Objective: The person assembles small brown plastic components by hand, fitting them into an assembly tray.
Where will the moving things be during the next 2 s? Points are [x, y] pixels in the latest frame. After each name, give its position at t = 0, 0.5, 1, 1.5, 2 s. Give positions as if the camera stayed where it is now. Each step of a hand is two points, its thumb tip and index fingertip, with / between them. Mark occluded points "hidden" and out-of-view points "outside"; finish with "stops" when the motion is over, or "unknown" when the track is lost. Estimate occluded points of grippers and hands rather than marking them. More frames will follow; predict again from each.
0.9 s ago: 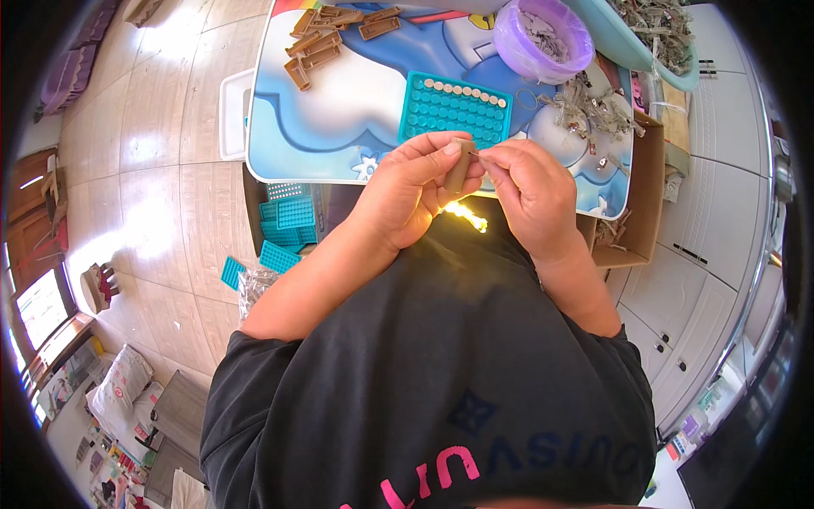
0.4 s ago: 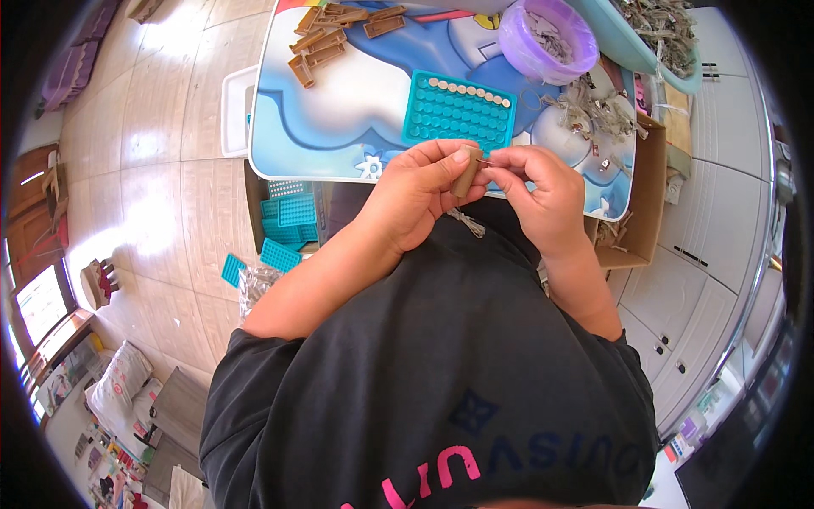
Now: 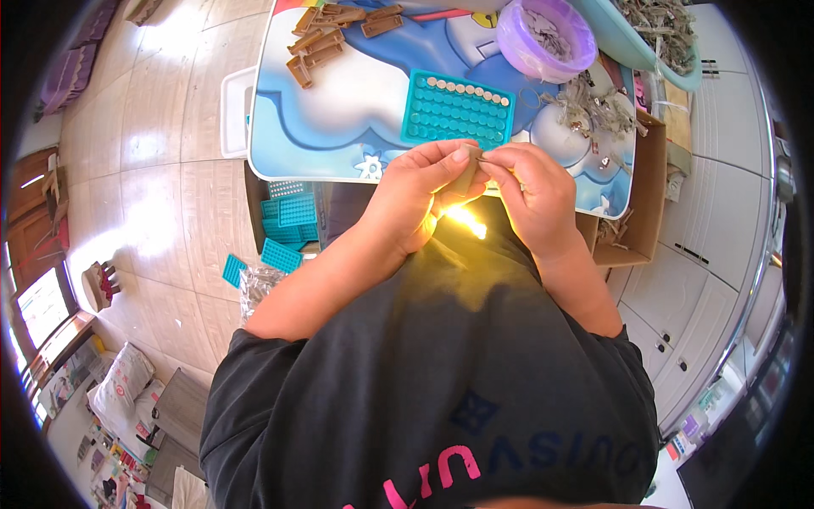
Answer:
brown cork-shaped LED light with wire: [466, 172] [465, 172] [498, 186] hidden hidden
left hand: [460, 146]/[476, 145] [462, 148]/[478, 149] [449, 125]/[455, 123] [341, 32]/[338, 15] [325, 1]/[305, 3]
right hand: [492, 168]/[494, 160] [490, 169]/[494, 161] [505, 206]/[509, 167] [676, 217]/[665, 218] [647, 220]/[640, 218]

